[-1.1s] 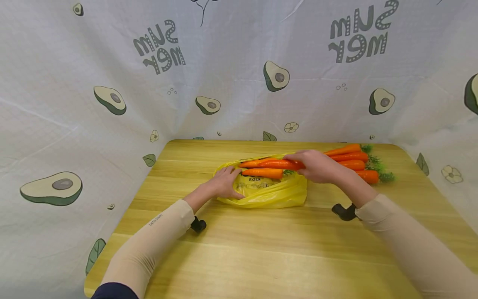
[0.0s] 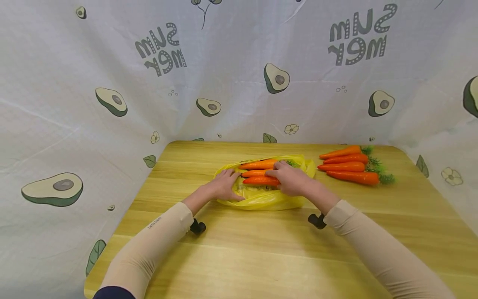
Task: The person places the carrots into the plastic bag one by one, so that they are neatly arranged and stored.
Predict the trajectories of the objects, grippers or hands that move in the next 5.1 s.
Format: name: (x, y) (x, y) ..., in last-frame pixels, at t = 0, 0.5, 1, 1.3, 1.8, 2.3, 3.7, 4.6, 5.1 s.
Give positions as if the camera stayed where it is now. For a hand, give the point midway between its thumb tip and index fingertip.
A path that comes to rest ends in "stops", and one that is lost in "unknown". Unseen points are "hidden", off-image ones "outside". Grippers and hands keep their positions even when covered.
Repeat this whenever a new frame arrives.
orange carrot: (355, 177) (355, 177) (355, 177) (355, 177) (355, 177) hidden (351, 178) (349, 179) (345, 174)
right hand: (280, 181) (281, 183) (282, 183) (281, 184) (297, 173) (326, 167) (262, 189) (367, 180) (367, 177)

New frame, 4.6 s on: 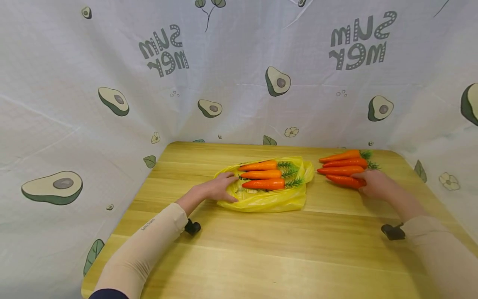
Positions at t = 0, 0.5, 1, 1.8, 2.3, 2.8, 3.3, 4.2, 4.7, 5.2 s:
orange carrot: (349, 182) (345, 176) (341, 173) (313, 173) (291, 175) (272, 179) (265, 184) (258, 192) stops
right hand: (366, 183) (367, 181) (353, 178) (329, 176) (308, 177) (292, 181) (281, 183) (269, 187) (277, 189) (278, 193)

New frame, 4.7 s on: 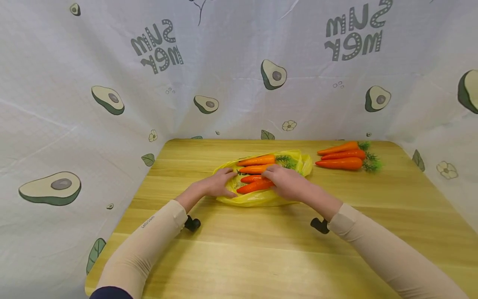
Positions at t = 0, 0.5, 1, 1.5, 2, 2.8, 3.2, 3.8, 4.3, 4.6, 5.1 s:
right hand: (275, 184) (276, 187) (282, 187) (279, 189) (284, 189) (296, 169) (320, 159) (340, 159) (349, 164) (351, 167) (356, 167)

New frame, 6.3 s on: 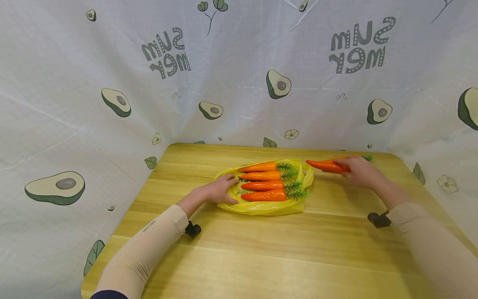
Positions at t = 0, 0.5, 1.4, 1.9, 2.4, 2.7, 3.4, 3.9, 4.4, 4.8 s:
orange carrot: (329, 167) (316, 161) (284, 162) (267, 166) stops
right hand: (349, 168) (332, 164) (301, 163) (286, 165) (280, 167) (279, 167) (281, 162) (301, 150) (330, 147) (343, 150)

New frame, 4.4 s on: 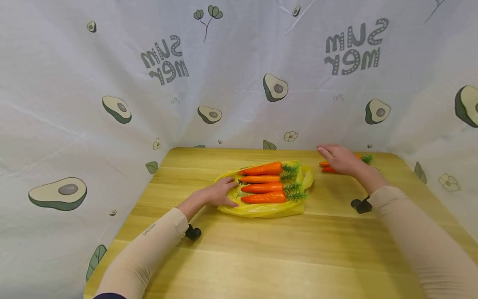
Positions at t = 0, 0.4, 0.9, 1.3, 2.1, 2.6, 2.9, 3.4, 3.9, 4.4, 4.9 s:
orange carrot: (329, 169) (329, 169) (329, 169) (341, 171) (342, 173) (343, 173) (344, 172) (339, 170) (333, 167) (321, 164) (305, 163)
right hand: (327, 148) (341, 151) (348, 159) (357, 165) (361, 174) (363, 174) (364, 173) (359, 170) (354, 167) (339, 165) (323, 164)

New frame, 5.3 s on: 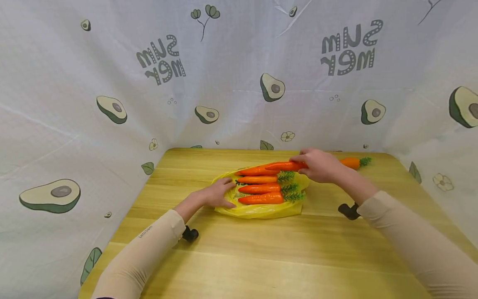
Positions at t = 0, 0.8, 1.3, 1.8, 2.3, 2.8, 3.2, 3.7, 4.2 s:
orange carrot: (287, 166) (263, 176) stops
right hand: (304, 168) (280, 175) (277, 179) (275, 180) (275, 179) (278, 164) (301, 148) (325, 150) (340, 157)

